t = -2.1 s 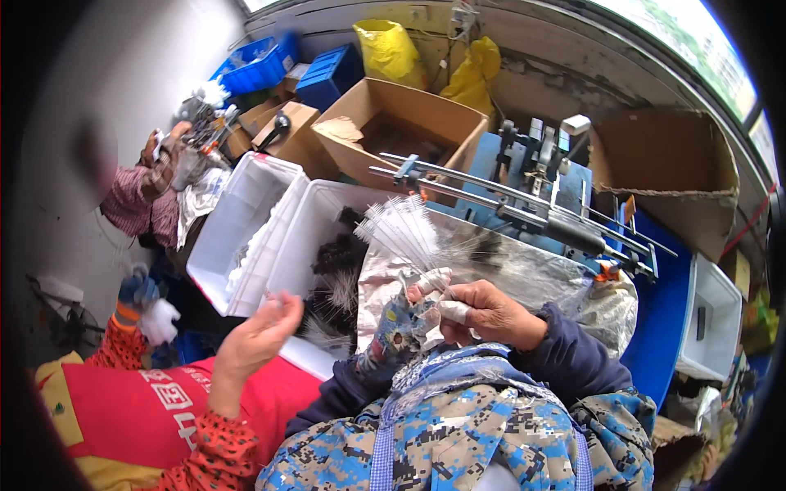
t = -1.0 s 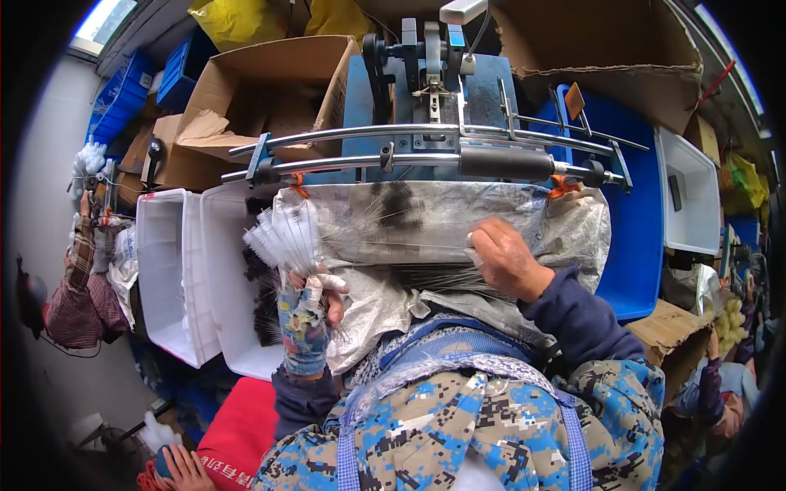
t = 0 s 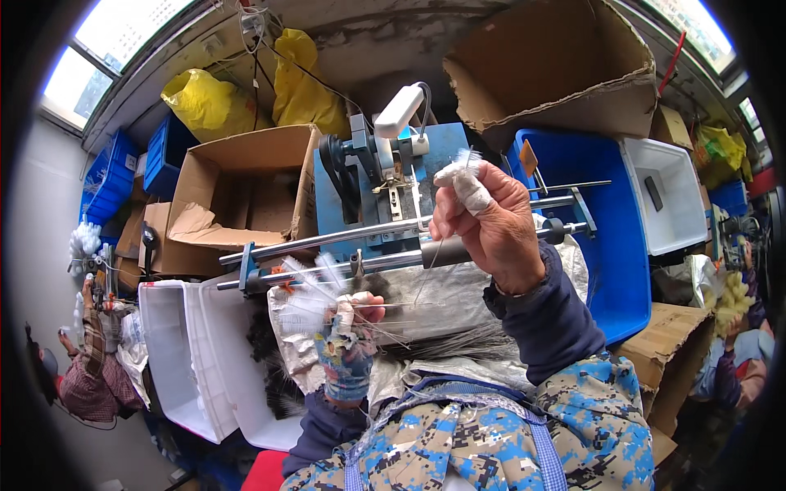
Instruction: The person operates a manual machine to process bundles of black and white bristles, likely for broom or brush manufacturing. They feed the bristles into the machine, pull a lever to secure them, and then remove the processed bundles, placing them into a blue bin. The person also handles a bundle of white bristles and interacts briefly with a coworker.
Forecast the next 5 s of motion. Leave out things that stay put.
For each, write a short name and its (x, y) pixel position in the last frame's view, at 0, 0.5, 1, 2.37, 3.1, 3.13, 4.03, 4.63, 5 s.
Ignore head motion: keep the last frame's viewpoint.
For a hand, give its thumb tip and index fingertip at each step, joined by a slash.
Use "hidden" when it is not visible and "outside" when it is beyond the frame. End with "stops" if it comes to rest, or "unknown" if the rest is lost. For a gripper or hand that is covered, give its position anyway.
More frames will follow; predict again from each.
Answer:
bunch of white bristle brushes: (311, 295) (325, 281) (350, 292) (345, 307) (352, 303) (352, 303) (363, 311) (349, 316) (334, 309)
sliding machine carriage with black grip: (452, 252) (452, 252) (452, 252) (452, 252) (452, 252) (452, 252) (459, 249) (399, 258) (462, 247)
white wire-stem brush: (464, 166) (403, 199) (424, 207) (423, 163) (421, 162) (421, 163) (426, 163) (383, 174) (471, 150)
white wire-stem brush: hidden hidden hidden (389, 295) (395, 294) (395, 294) (409, 301) (393, 302) (375, 297)
left hand: (344, 305)/(356, 297) (358, 301)/(360, 290) (382, 316)/(392, 304) (372, 339)/(374, 321) (377, 336)/(379, 320) (378, 336)/(379, 320) (389, 343)/(389, 323) (376, 347)/(375, 329) (365, 340)/(364, 325)
right hand: (468, 180)/(445, 183) (403, 210)/(391, 218) (428, 214)/(417, 220) (438, 168)/(433, 164) (437, 170)/(432, 167) (436, 169)/(431, 167) (444, 201)/(456, 164) (391, 208)/(405, 169) (469, 173)/(469, 156)

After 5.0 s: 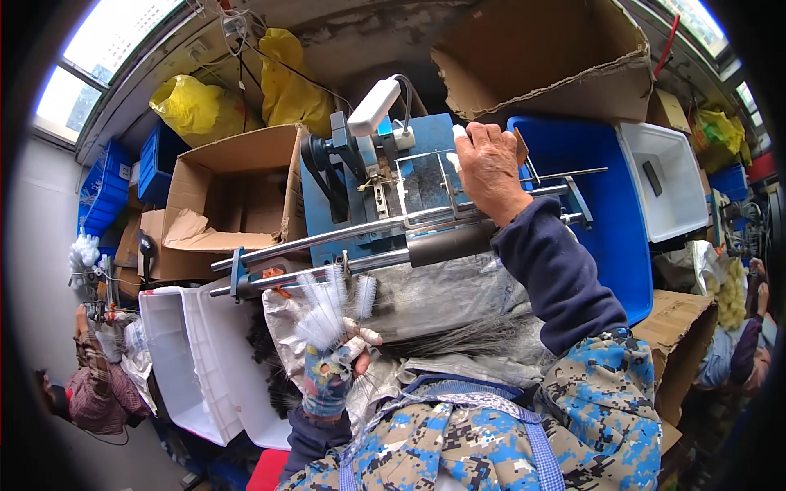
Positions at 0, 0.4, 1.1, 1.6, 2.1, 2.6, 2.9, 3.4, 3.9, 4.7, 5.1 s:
bunch of white bristle brushes: (324, 311) (310, 312) (338, 310) (335, 312) (336, 316) (329, 322) (327, 321) (324, 311) (375, 292) (343, 314) (351, 313)
sliding machine carriage with black grip: (451, 243) (441, 247) (441, 247) (441, 247) (441, 247) (419, 254) (379, 260) (446, 250) stops
white wire-stem brush: (365, 297) (350, 294) (415, 159) (408, 160) (411, 159) (394, 164) (372, 183) hidden hidden hidden hidden
white wire-stem brush: hidden hidden (366, 286) (374, 288) (374, 290) (367, 293) (368, 294) (364, 278) (383, 226) (410, 158) (405, 159)
left hand: (356, 340)/(355, 325) (348, 339)/(350, 323) (359, 335)/(363, 319) (363, 335)/(366, 329) (363, 338)/(363, 329) (360, 343)/(359, 331) (358, 345)/(357, 332) (354, 335)/(351, 321) (371, 338)/(375, 317) stops
right hand: (458, 165)/(458, 148) (500, 245)/(492, 239) (432, 166)/(424, 160) (429, 167)/(424, 161) (430, 170)/(428, 151) (411, 196)/(424, 158) (383, 204)/(394, 165) (475, 155)/(474, 145) (461, 281)/(446, 271) (425, 164)/(422, 160) (420, 165)/(417, 162)

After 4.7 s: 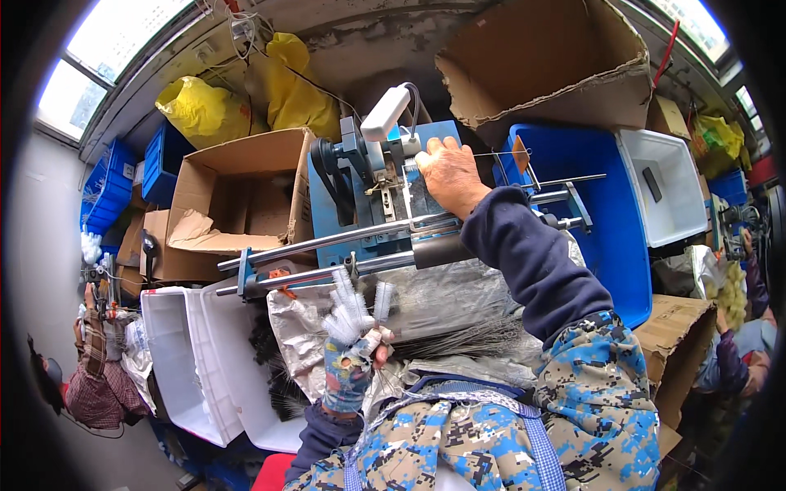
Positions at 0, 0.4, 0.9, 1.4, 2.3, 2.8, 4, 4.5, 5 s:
bunch of white bristle brushes: (349, 314) (357, 313) (360, 312) (352, 317) (317, 313) (350, 311) (356, 313) (359, 311) (362, 310)
sliding machine carriage with black grip: (443, 250) (443, 250) (451, 247) (404, 257) (449, 247) stops
white wire-stem brush: (415, 163) (410, 164) (416, 163) (388, 174) hidden hidden hidden hidden hidden
white wire-stem brush: (383, 301) (391, 299) (394, 297) (387, 301) (351, 286) (454, 162) (412, 164) stops
left hand: (372, 332)/(375, 323) (375, 339)/(381, 320) (378, 336)/(384, 317) (370, 338)/(379, 321) (355, 329)/(353, 309) (376, 327)/(381, 312) (378, 334)/(383, 326) (383, 333)/(394, 336) (384, 335)/(388, 329)
right hand: (429, 169)/(426, 165) (424, 170)/(421, 167) (438, 196)/(448, 161) (392, 203)/(407, 168) (505, 245)/(498, 243) (468, 184)/(462, 182) (432, 168)/(428, 168) (427, 166)/(421, 164) (428, 198)/(439, 165)

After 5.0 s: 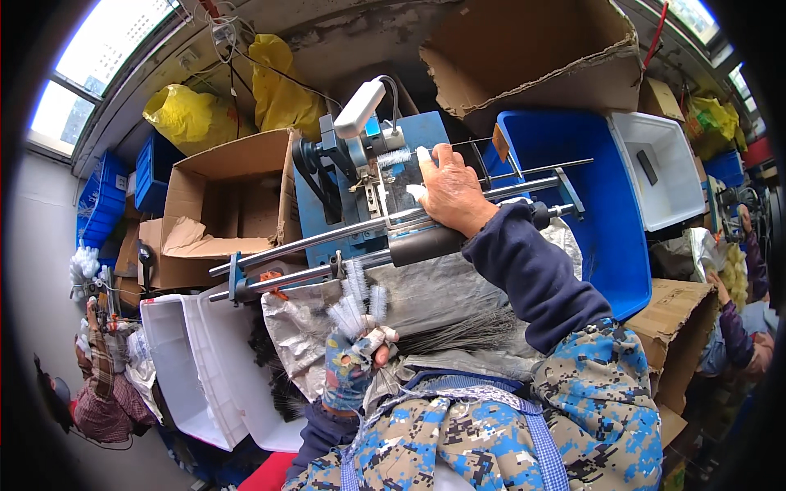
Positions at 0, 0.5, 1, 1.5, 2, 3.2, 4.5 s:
bunch of white bristle brushes: (351, 309) (337, 318) (279, 351) (266, 381) (323, 378) outside outside
sliding machine carriage with black grip: (430, 244) (378, 258) (434, 240) stops
white wire-stem brush: (394, 158) (363, 172) hidden hidden hidden hidden hidden
a few thin white brushes: hidden hidden hidden hidden (413, 295) outside hidden
left hand: (374, 333)/(379, 328) (360, 342)/(369, 341) (303, 371)/(303, 358) (289, 398)/(292, 381) (334, 408)/(358, 398) outside outside
right hand: (414, 192)/(424, 158) (373, 201)/(384, 165) (466, 140)/(465, 139) (463, 308)/(456, 299) (476, 302)/(469, 298) outside outside

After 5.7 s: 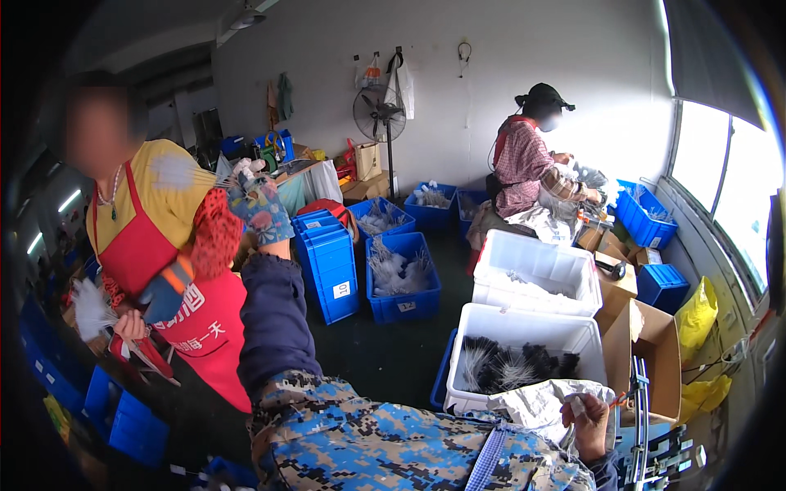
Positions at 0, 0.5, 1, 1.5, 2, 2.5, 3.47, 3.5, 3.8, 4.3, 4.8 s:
bunch of black bristle brushes: (597, 461) (597, 461) (597, 461) (597, 461) (597, 461) (599, 452) (626, 443) (629, 441) (641, 447) (649, 439) (649, 442)
left hand: (225, 183)/(230, 171) (224, 176)/(228, 160) (476, 249)/(478, 246) (554, 440)/(574, 440) (552, 434)/(580, 427) (558, 435)/(582, 430) (580, 442)/(575, 443) (582, 442)/(576, 443) (592, 452)/(589, 455) (596, 448)/(598, 448) (594, 449)/(599, 451)
right hand: (574, 400)/(566, 401) (566, 409)/(557, 412) (615, 457)/(610, 452) outside outside outside (571, 490)/(576, 485) outside/(577, 487) outside outside/(648, 490) outside/(648, 489)

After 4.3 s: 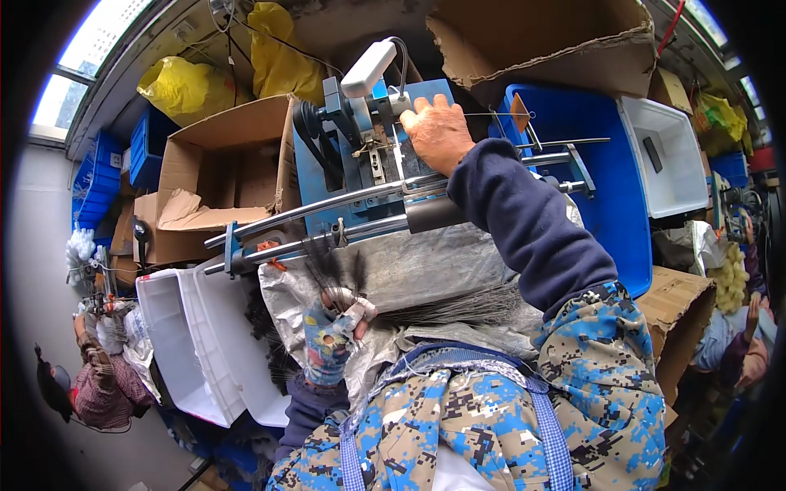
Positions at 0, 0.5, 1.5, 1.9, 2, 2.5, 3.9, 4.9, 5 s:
sliding machine carriage with black grip: (438, 212) (438, 212) (380, 229) (456, 217) stops
bunch of black bristle brushes: (332, 268) (337, 265) (309, 279) (297, 286) (309, 276) (366, 277) (342, 280) stops
black wire-stem brush: (398, 122) (396, 125) (363, 140) hidden hidden hidden hidden hidden hidden
left hand: (356, 306)/(354, 300) (358, 309)/(359, 299) (343, 316)/(341, 305) (336, 316)/(331, 304) (345, 312)/(341, 299) (390, 317)/(392, 307) (370, 315)/(370, 312) (361, 314)/(364, 305) (363, 314)/(365, 305)
right hand: (416, 130)/(414, 126) (415, 131)/(410, 127) (379, 164)/(390, 138) (460, 128)/(464, 109) (471, 120)/(470, 110) (411, 277)/(393, 272) (424, 133)/(421, 122) stops

